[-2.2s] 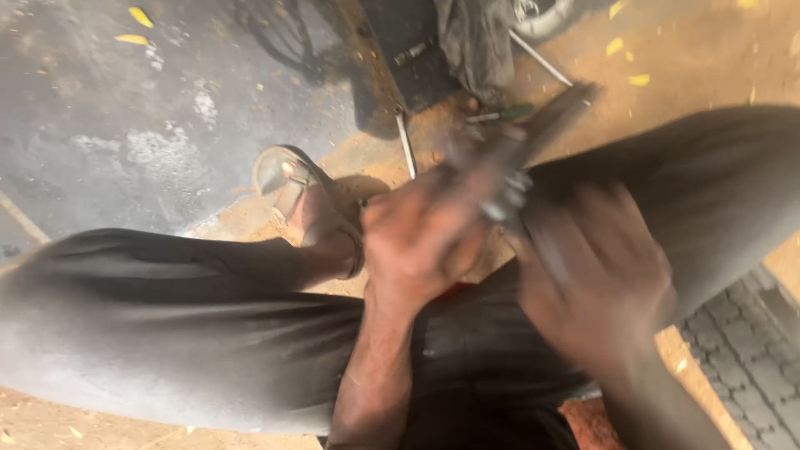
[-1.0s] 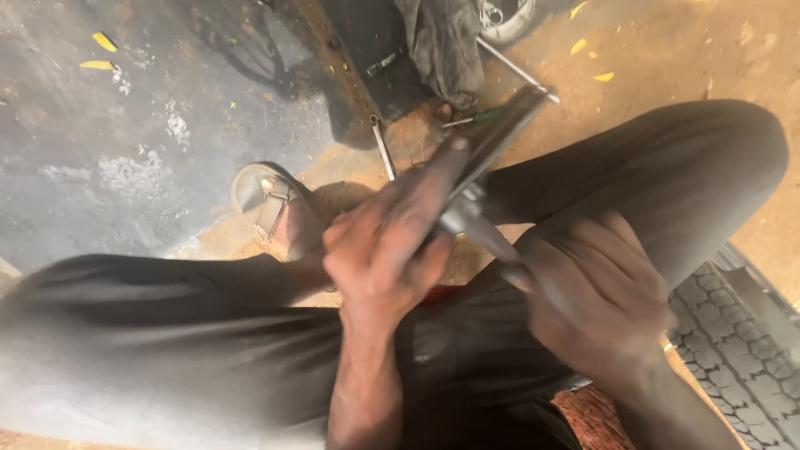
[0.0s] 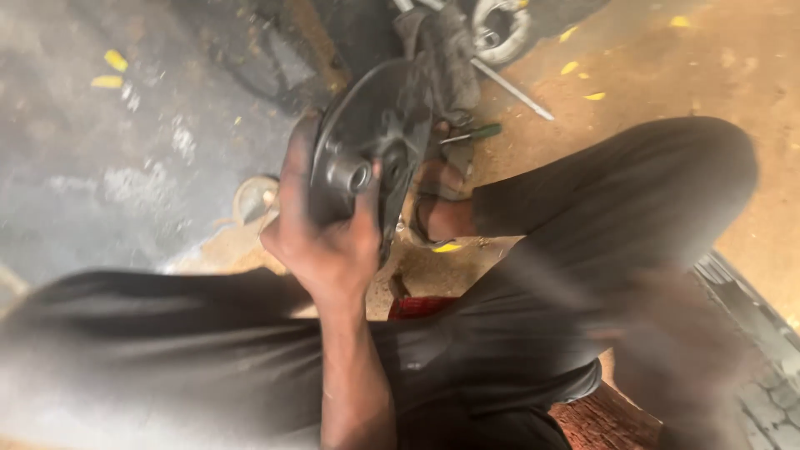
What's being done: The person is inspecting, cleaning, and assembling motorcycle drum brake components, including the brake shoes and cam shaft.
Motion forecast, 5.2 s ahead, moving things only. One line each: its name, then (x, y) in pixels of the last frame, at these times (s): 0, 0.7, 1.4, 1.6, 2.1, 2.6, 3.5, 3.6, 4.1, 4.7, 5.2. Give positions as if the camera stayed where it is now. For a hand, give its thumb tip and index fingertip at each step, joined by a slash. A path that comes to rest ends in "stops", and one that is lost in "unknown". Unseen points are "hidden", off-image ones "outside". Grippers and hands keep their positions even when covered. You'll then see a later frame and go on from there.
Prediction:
round grey brake backing plate: (375, 150) (417, 189) outside outside (345, 7) (342, 28) (328, 7) stops
rolled brown sandpaper: (550, 281) (699, 187) (675, 67) (671, 48) (476, 104) (473, 109) (480, 120) (482, 122) outside outside outside
steel brake cam shaft: (388, 75) (388, 75) (388, 75) (388, 75) (388, 75) (388, 75) (409, 29) (413, 22) outside outside (349, 8)
left hand: (382, 175)/(329, 138) (357, 193)/(308, 135) (328, 3)/outside outside (298, 6)/(287, 17) (307, 22)/(299, 54) (398, 80)/(398, 70) (399, 82)/(401, 78) outside outside (325, 27)/(332, 46)
right hand: (598, 309)/(597, 301) (761, 256)/(717, 254) unknown

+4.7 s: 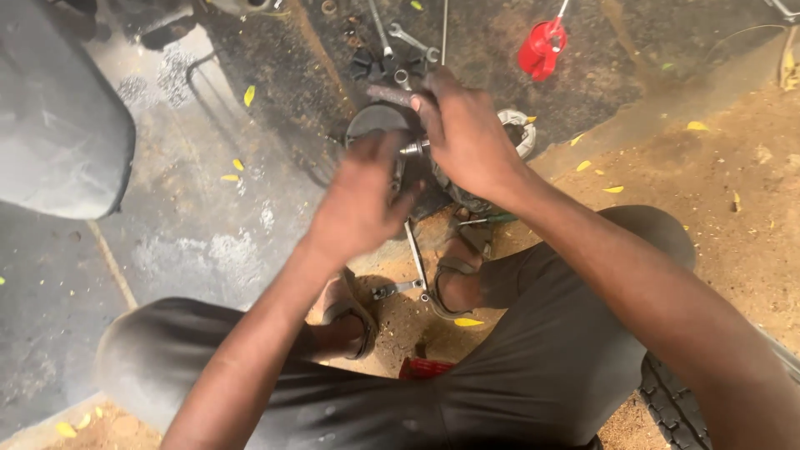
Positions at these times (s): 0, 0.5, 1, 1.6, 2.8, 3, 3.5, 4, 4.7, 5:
rolled brown sandpaper: (398, 96) (424, 156) (388, 189) (391, 215) (403, 212) (400, 224) (462, 198) (440, 191) (422, 225) (427, 232)
steel brake cam shaft: (410, 149) (400, 170) (367, 180) (370, 189) (390, 218) (380, 213) (394, 220) (418, 222) (403, 230) (405, 234)
left hand: (415, 170)/(409, 139) (384, 177)/(389, 183) (353, 174)/(355, 172) (354, 192)/(348, 187) (376, 216)/(363, 213) (359, 205)/(352, 204) (365, 211)/(370, 211) (401, 226)/(417, 230) (401, 259)/(400, 227) (405, 259)/(392, 233)
right hand: (418, 103)/(425, 89) (451, 176)/(441, 142) (405, 219)/(413, 194) (412, 243)/(411, 232) (427, 257)/(427, 226) (423, 265)/(421, 235) (477, 231)/(476, 221) (456, 229)/(467, 193) (468, 264)/(445, 226) (462, 280)/(440, 233)

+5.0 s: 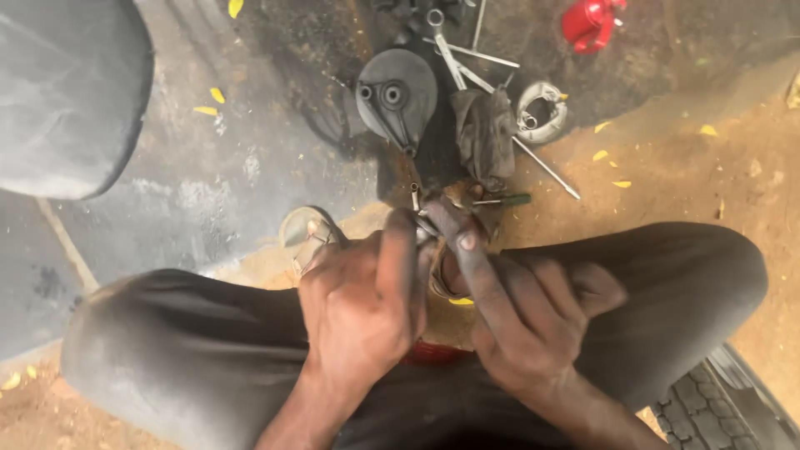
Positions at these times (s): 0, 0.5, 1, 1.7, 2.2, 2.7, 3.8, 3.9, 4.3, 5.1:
rolled brown sandpaper: (450, 225) (445, 223) (438, 204) (433, 172) (428, 209) (422, 261) (444, 179) (448, 175) (412, 218) (415, 199)
steel brake cam shaft: (422, 228) (414, 215) (433, 231) (427, 229) (421, 246) (393, 254) (418, 220) (412, 216) (405, 230) (411, 240)
left hand: (418, 257)/(405, 225) (422, 238)/(404, 210) (437, 246)/(416, 214) (398, 223)/(398, 229) (394, 220)/(391, 265) (370, 215)/(402, 256) (399, 223)/(405, 243) (391, 218)/(395, 248) (390, 214)/(392, 263) (394, 225)/(385, 254)
right hand: (491, 283)/(473, 229) (494, 266)/(471, 227) (506, 257)/(471, 213) (472, 224)/(466, 169) (461, 265)/(470, 222) (478, 309)/(456, 275) (481, 226)/(476, 180) (483, 223)/(481, 180) (453, 261)/(450, 220) (459, 277)/(453, 238)

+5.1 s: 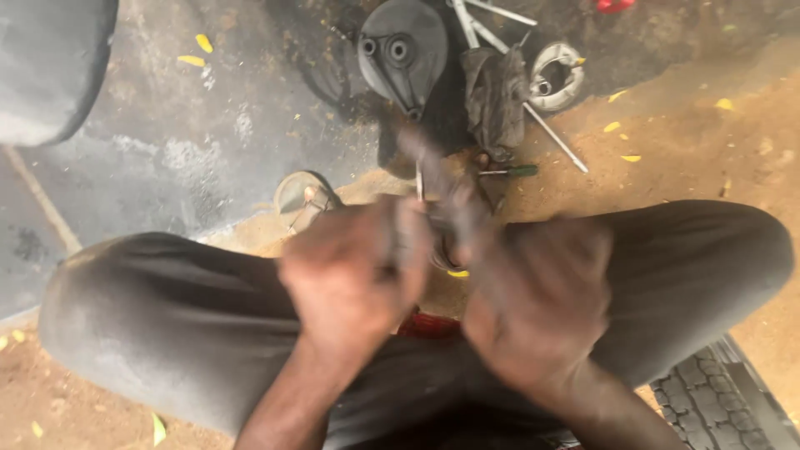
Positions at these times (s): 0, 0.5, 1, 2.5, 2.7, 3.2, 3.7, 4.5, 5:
rolled brown sandpaper: (438, 175) (436, 170) (449, 179) (424, 198) (424, 182) (439, 227) (431, 176) (457, 243) (501, 207)
steel brake cam shaft: (432, 219) (442, 223) (449, 233) (427, 236) (435, 236) (410, 230) (450, 247) (421, 241) (444, 241)
left hand: (417, 201)/(404, 232) (405, 198)/(399, 223) (409, 205)/(405, 215) (396, 214)/(396, 231) (414, 224)/(410, 235) (387, 216)/(388, 221) (412, 226)/(409, 238) (362, 210)/(377, 230) (386, 205)/(397, 251)
right hand: (480, 259)/(478, 218) (502, 280)/(480, 228) (496, 277)/(487, 223) (456, 253)/(469, 205) (469, 237)/(467, 201) (488, 274)/(484, 232) (494, 257)/(479, 211) (502, 299)/(478, 246) (526, 244)/(519, 231)

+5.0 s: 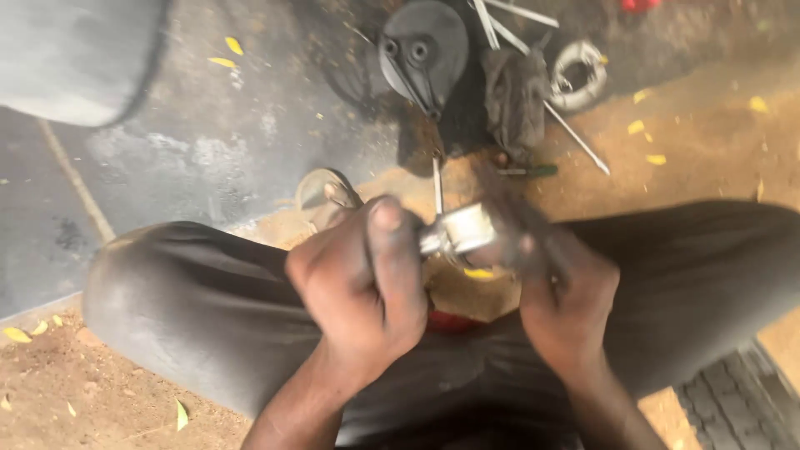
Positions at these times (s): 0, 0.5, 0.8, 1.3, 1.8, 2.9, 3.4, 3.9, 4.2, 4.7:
rolled brown sandpaper: (502, 206) (486, 115) (460, 129) (493, 139) (491, 150) (438, 148) (433, 159) (484, 135) (490, 147) (489, 175)
steel brake cam shaft: (444, 235) (471, 207) (433, 191) (398, 153) (453, 187) (430, 218) (411, 209) (436, 213) (464, 222) (454, 241)
left hand: (388, 202)/(400, 246) (473, 217)/(453, 194) (449, 197)/(444, 175) (432, 186)/(429, 150) (423, 195)/(406, 176) (379, 202)/(394, 215) (345, 195)/(371, 204) (376, 180)/(402, 212) (457, 203)/(457, 202) (426, 209)/(437, 231)
right hand: (528, 242)/(520, 229) (521, 156)/(510, 121) (493, 175)/(480, 136) (522, 186)/(516, 148) (524, 203)/(529, 159) (470, 218)/(480, 171) (464, 232)/(463, 179) (519, 199)/(515, 150) (523, 199)/(525, 146) (519, 224)/(528, 175)

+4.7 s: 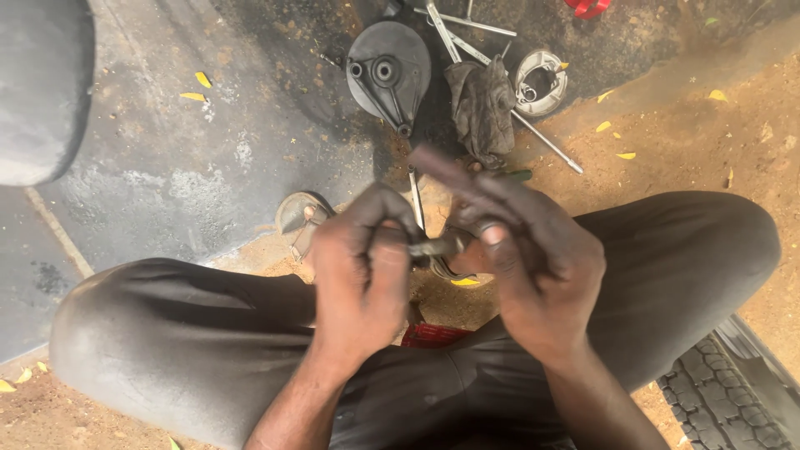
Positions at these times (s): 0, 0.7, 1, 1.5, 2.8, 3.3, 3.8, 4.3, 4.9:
rolled brown sandpaper: (456, 179) (443, 177) (443, 177) (462, 196) (476, 173) (466, 180) (475, 191) (469, 206) (456, 207)
steel brake cam shaft: (425, 247) (404, 245) (405, 246) hidden hidden hidden (410, 204) (424, 213) (417, 223)
left hand: (394, 218)/(408, 239) (444, 217)/(421, 216) (443, 224)/(426, 215) (443, 229)/(434, 213) (440, 215)/(435, 194) (433, 208)/(427, 189) (386, 169)/(389, 178) (397, 174)/(413, 192) (436, 228)/(415, 187)
right hand: (488, 227)/(496, 176) (449, 247)/(472, 204) (450, 239)/(470, 198) (471, 192)/(469, 147) (455, 196)/(492, 139) (481, 193)/(478, 138) (484, 218)/(481, 137) (463, 225)/(474, 137) (473, 214)/(467, 146)

